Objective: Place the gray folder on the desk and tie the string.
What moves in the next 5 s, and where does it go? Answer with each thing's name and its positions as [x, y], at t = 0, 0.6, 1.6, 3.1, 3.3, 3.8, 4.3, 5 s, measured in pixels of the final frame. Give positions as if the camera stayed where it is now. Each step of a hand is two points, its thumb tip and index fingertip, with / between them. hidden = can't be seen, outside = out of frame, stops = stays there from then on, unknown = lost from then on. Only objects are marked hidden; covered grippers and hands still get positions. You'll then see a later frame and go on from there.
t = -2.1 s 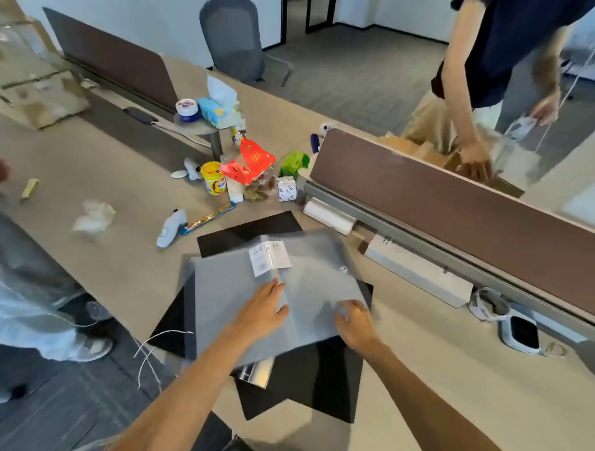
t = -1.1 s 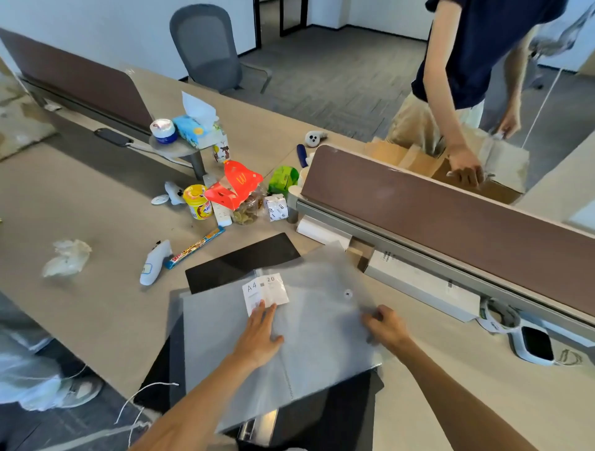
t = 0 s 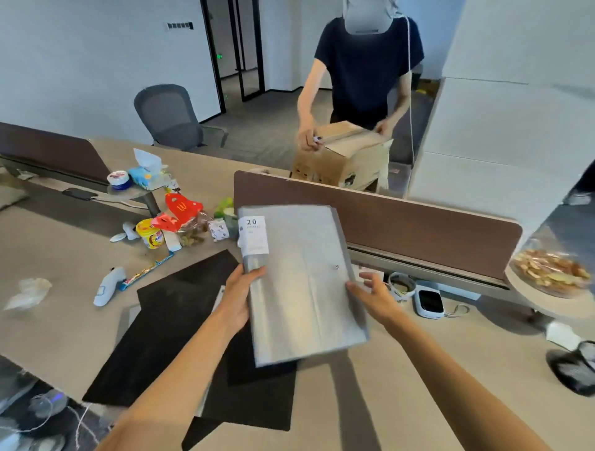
translucent gray folder with string: [299, 284] [349, 375] [380, 404] [376, 405] [375, 405] [377, 407] [373, 406] [373, 403]
left hand: [269, 272]/[268, 261] [331, 348]/[328, 326] [376, 443]/[379, 394] [361, 433]/[382, 403] stops
right hand: [347, 281]/[357, 276] [433, 415]/[418, 399] [427, 425]/[428, 432] [402, 406]/[398, 410] [418, 422]/[406, 411] [434, 434]/[423, 420] [437, 448]/[442, 441] [419, 433]/[412, 436]

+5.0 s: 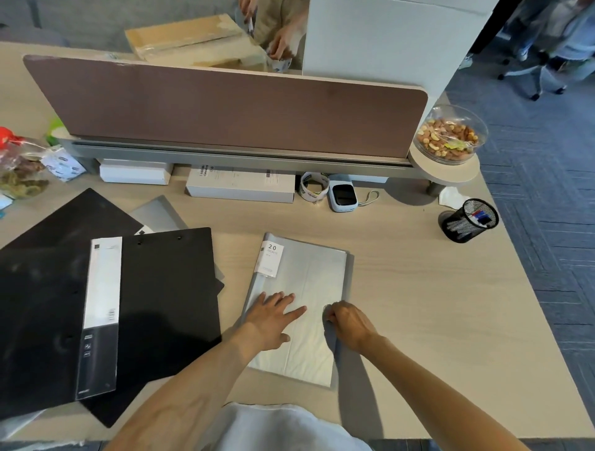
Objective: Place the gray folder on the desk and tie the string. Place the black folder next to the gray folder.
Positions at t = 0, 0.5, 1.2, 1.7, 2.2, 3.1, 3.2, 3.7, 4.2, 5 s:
translucent gray folder with string: [296, 307] [295, 308] [298, 307] [296, 307] [296, 309] [364, 310] [377, 306] [373, 296] stops
black folder with white spine label: [100, 314] [100, 314] [100, 314] [100, 314] [100, 314] [100, 314] [100, 314] [100, 314] [125, 311] [113, 306]
left hand: [288, 334]/[304, 303] [288, 335]/[303, 304] [288, 333]/[303, 303] [287, 333]/[304, 303] [287, 325]/[299, 301] [322, 293]/[321, 280] [337, 291]/[332, 276] [330, 291]/[326, 275] [189, 309]/[185, 289] [86, 325]/[53, 305]
right hand: [337, 317]/[332, 321] [333, 296]/[329, 296] [348, 315]/[342, 316] [344, 317]/[339, 318] [327, 318]/[336, 322] [406, 302]/[404, 295] [418, 297]/[415, 292] [395, 287]/[396, 278] [232, 299]/[235, 293] [175, 277]/[172, 265]

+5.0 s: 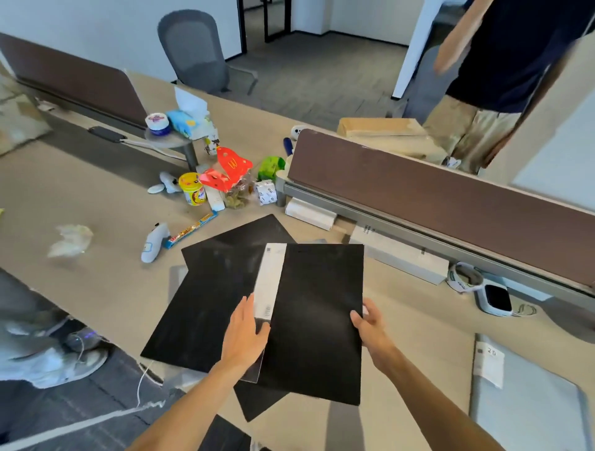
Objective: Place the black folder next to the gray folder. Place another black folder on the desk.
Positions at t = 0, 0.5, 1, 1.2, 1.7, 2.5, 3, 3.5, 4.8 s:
translucent gray folder with string: [525, 405] [525, 405] [525, 405] [525, 405] [525, 405] [521, 430] [415, 377] [478, 392] [478, 392]
black folder with white spine label: [270, 312] [341, 260] [377, 355] [394, 368] [423, 340] stops
black folder with white spine label: [246, 234] [246, 234] [246, 234] [246, 234] [246, 234] [246, 234] [246, 234] [246, 234] [265, 308]
left hand: [269, 321]/[251, 294] [307, 255]/[292, 240] [358, 331]/[342, 317] [362, 354]/[358, 325] [446, 395]/[448, 369] [495, 394]/[484, 381] [389, 362]/[383, 331] [452, 393]/[438, 366] [250, 309]/[250, 283]
right hand: [352, 312]/[349, 300] [410, 260]/[404, 244] [433, 358]/[433, 348] [469, 376]/[469, 374] [548, 449]/[552, 446] [574, 450]/outside [458, 396]/[467, 403] [488, 395]/[491, 388] [309, 281]/[321, 270]

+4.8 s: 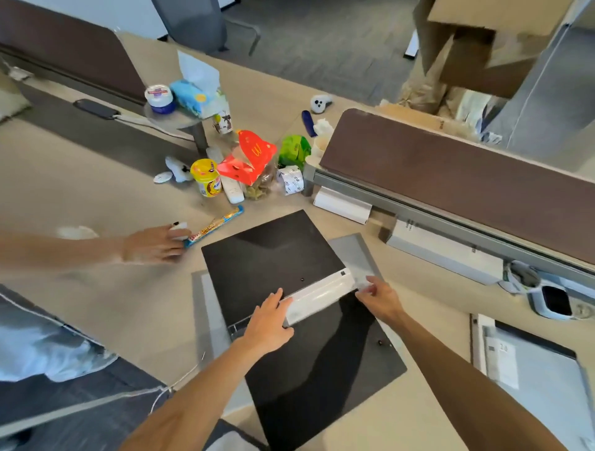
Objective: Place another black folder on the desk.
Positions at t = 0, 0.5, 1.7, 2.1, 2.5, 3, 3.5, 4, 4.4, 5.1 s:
translucent gray folder with string: [539, 391] [539, 391] [539, 391] [539, 391] [539, 391] [539, 391] [539, 391] [565, 448] [561, 442] [410, 368]
black folder with white spine label: [483, 335] [483, 335] [483, 335] [483, 335] [483, 335] [483, 335] [483, 335] [550, 348] [546, 341] [421, 287]
black folder with white spine label: [297, 312] [297, 309] [383, 315] [386, 343] [389, 350] [390, 350] [384, 344] stops
left hand: [292, 326]/[289, 295] [298, 323]/[288, 285] [349, 297]/[336, 289] [356, 321]/[349, 299] [354, 329]/[352, 304] [369, 338]/[369, 317] [445, 377]/[443, 357] [537, 425]/[507, 384] [548, 419]/[524, 388] [396, 330]/[378, 315]
right hand: [357, 293]/[366, 279] [357, 292]/[352, 285] [455, 306]/[451, 291] [442, 342]/[438, 331] [438, 353]/[444, 344] [457, 362]/[456, 352] [528, 389]/[523, 380] outside outside [454, 366]/[460, 357]

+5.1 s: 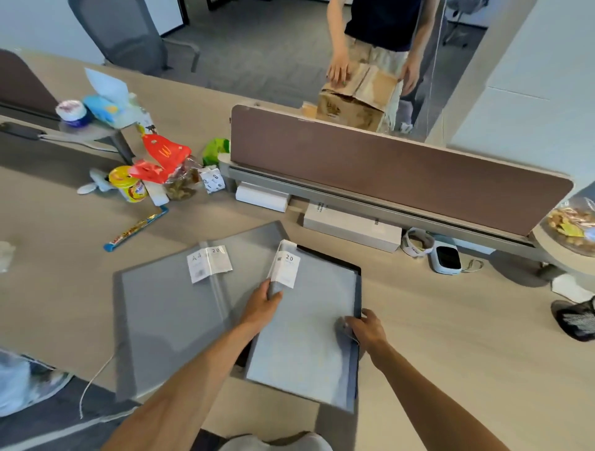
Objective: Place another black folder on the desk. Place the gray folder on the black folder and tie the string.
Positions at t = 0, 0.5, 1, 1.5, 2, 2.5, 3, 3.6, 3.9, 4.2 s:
translucent gray folder with string: [307, 327] [300, 324] [408, 364] [482, 397] [463, 361] stops
black folder with white spine label: [324, 258] [318, 258] [419, 290] [468, 315] [473, 313] stops
black folder with white spine label: [244, 358] [346, 383] [462, 447] [418, 408] hidden hidden hidden hidden hidden hidden
translucent gray folder with string: [200, 307] [200, 307] [200, 307] [200, 307] [218, 299] [225, 301] [229, 306] [241, 297] [250, 290] [280, 248]
left hand: [285, 293]/[277, 285] [284, 309]/[278, 300] [382, 337]/[371, 321] [440, 359]/[420, 344] [323, 319]/[321, 306] [229, 325]/[223, 293] [222, 361]/[233, 302] [227, 328]/[244, 292] [233, 334]/[253, 302] [277, 295]/[250, 265]
right hand: [345, 320]/[355, 313] [339, 322]/[342, 322] [449, 374]/[451, 367] [511, 391]/[516, 391] [370, 312]/[366, 305] [296, 294]/[303, 285] [298, 300]/[307, 304] [312, 306]/[314, 312] [330, 281]/[325, 278] [368, 264]/[360, 256]

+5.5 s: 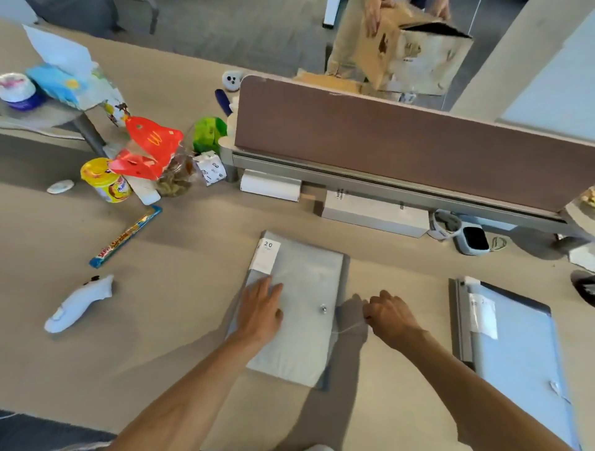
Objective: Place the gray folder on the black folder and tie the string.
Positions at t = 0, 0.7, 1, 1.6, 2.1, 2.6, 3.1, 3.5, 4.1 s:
translucent gray folder with string: [293, 309] [316, 329] [320, 333] [311, 332] [314, 335] [310, 333] [309, 335] [314, 335] [315, 335]
left hand: [276, 317]/[276, 289] [330, 359]/[323, 310] [328, 360]/[313, 309] [319, 355]/[307, 309] stops
right hand: [372, 312]/[368, 313] [380, 338]/[381, 342] [353, 345]/[351, 349] [352, 312]/[350, 314] [359, 351]/[357, 354] [341, 323]/[332, 313] [355, 339]/[358, 341] [357, 338]/[359, 343] [344, 342]/[352, 345]

